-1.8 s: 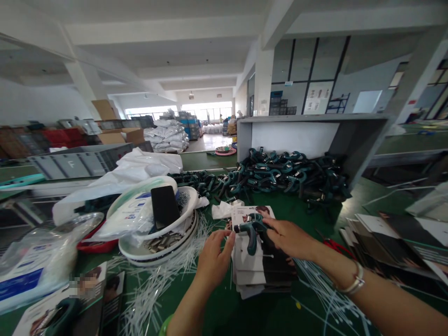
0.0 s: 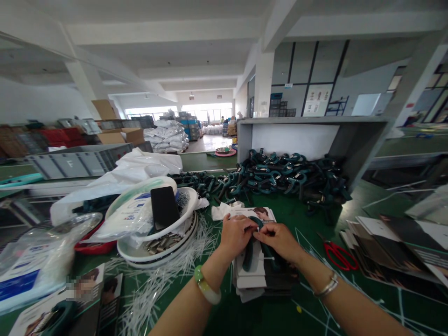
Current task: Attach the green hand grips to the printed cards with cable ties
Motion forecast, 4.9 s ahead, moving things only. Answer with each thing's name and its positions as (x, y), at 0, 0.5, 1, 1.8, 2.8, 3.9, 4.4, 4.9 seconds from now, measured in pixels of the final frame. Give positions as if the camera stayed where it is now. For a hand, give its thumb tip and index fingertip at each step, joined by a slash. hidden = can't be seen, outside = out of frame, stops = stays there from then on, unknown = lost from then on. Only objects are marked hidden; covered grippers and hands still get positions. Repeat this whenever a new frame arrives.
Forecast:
green hand grip: (255, 235) (254, 237) (253, 245) (257, 237) stops
left hand: (254, 228)/(259, 228) (255, 231)/(259, 228) (255, 223)/(256, 225) (253, 238)/(251, 230) (263, 231)/(258, 224) (244, 253)/(249, 249) stops
right hand: (255, 233)/(262, 240) (255, 234)/(263, 238) (256, 230)/(254, 229) (262, 242)/(261, 247) (267, 244)/(267, 249) (253, 252)/(256, 252) stops

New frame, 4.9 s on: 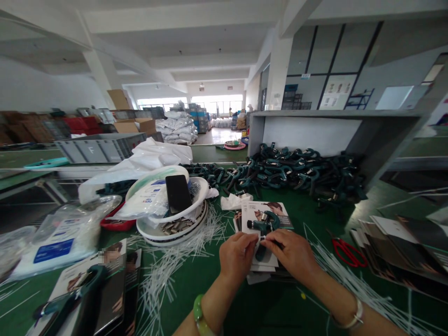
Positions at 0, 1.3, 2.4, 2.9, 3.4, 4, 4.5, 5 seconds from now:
green hand grip: (267, 229) (266, 228) (267, 225) (269, 226) (271, 226) (275, 225) stops
printed card: (270, 235) (270, 234) (272, 233) (276, 233) (278, 237) (282, 239) stops
red-handled scissors: (346, 251) (346, 251) (346, 251) (346, 251) (342, 249) (319, 244) (295, 239) (293, 242)
white cable tie: (261, 238) (266, 240) (261, 241) (265, 245) (271, 252) (273, 253) hidden hidden
left hand: (254, 239)/(258, 237) (264, 241)/(267, 240) (260, 235)/(253, 230) (258, 233)/(254, 233) (263, 235)/(262, 229) (267, 229)/(268, 235) stops
right hand: (264, 239)/(265, 242) (272, 236)/(270, 240) (266, 239)/(265, 246) (267, 246)/(267, 252) (350, 249)/(348, 248) unknown

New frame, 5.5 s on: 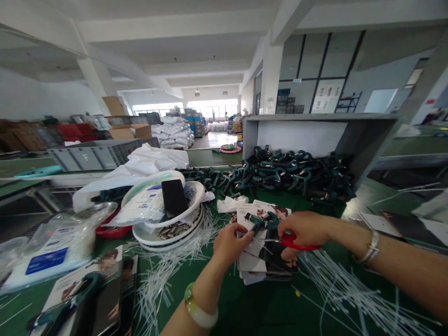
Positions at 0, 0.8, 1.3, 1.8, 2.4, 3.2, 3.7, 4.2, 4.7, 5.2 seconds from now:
green hand grip: (265, 227) (261, 229) (111, 268) (78, 292) stops
printed card: (268, 238) (262, 240) (145, 259) (125, 271) (89, 291) stops
red-handled scissors: (290, 243) (285, 240) (314, 242) (344, 243) stops
printed card: hidden hidden (264, 239) (264, 239) (263, 233) (266, 241) (263, 239) (259, 239) (262, 245) (254, 247)
white cable tie: hidden hidden hidden hidden hidden (319, 230) (289, 238) (271, 235) (262, 239) (266, 247)
left hand: (250, 232)/(244, 232) (249, 235)/(247, 235) (73, 302)/(82, 287) unknown

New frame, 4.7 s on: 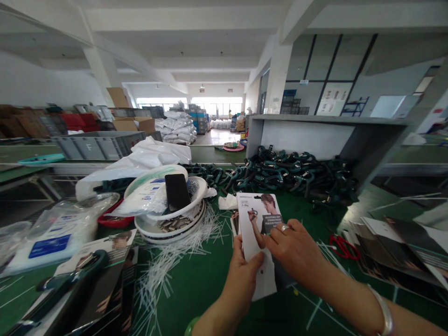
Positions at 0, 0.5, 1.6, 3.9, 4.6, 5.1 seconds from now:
printed card: (265, 243) (256, 244) (263, 258) (271, 249) (263, 240) (263, 237)
white cable tie: (265, 236) (268, 244) hidden hidden hidden hidden
left hand: (264, 252)/(249, 233) (254, 250)/(245, 233) (249, 258)/(253, 237) (260, 260)/(257, 243) (258, 246)/(247, 227) unknown
right hand: (271, 241)/(264, 238) (290, 253)/(276, 247) (263, 238)/(260, 240) (308, 227)/(273, 228) (298, 215)/(293, 217) (319, 252)/(318, 262)

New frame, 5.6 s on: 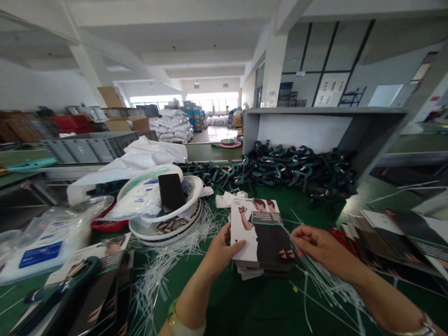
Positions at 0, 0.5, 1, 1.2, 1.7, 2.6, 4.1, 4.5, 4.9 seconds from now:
printed card: (260, 231) (258, 234) (256, 232) (256, 230) (259, 234) (274, 228) (264, 235) (259, 232) (262, 231)
white cable tie: (289, 234) (271, 241) (270, 247) (269, 246) (257, 244) (259, 237) (258, 240) (249, 239) (249, 244)
left hand: (247, 242)/(239, 222) (242, 248)/(240, 221) (241, 245)/(239, 221) (242, 245)/(239, 226) (252, 246)/(251, 239) (258, 247)/(260, 236) (258, 243)/(256, 239) (244, 234)/(244, 234) (243, 242)/(238, 231)
right hand: (292, 235)/(293, 243) (272, 243)/(274, 246) (282, 249)/(288, 259) (282, 245)/(289, 255) (262, 247)/(267, 255) (279, 254)/(278, 236) (266, 264)/(261, 249) (262, 255)/(255, 242) (271, 256)/(270, 247)

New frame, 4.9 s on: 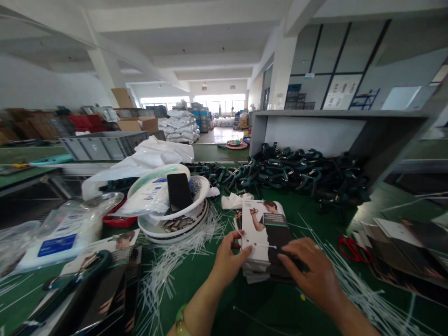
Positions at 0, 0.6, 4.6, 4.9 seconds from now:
printed card: (270, 234) (272, 228) (258, 229) (267, 231)
green hand grip: hidden hidden (282, 229) (298, 222)
left hand: (250, 245)/(245, 233) (258, 258)/(247, 233) (243, 310)/(238, 273) (247, 258)/(236, 231)
right hand: (279, 260)/(278, 251) (303, 221)/(300, 221) (281, 228)/(285, 223) (292, 218)/(294, 212)

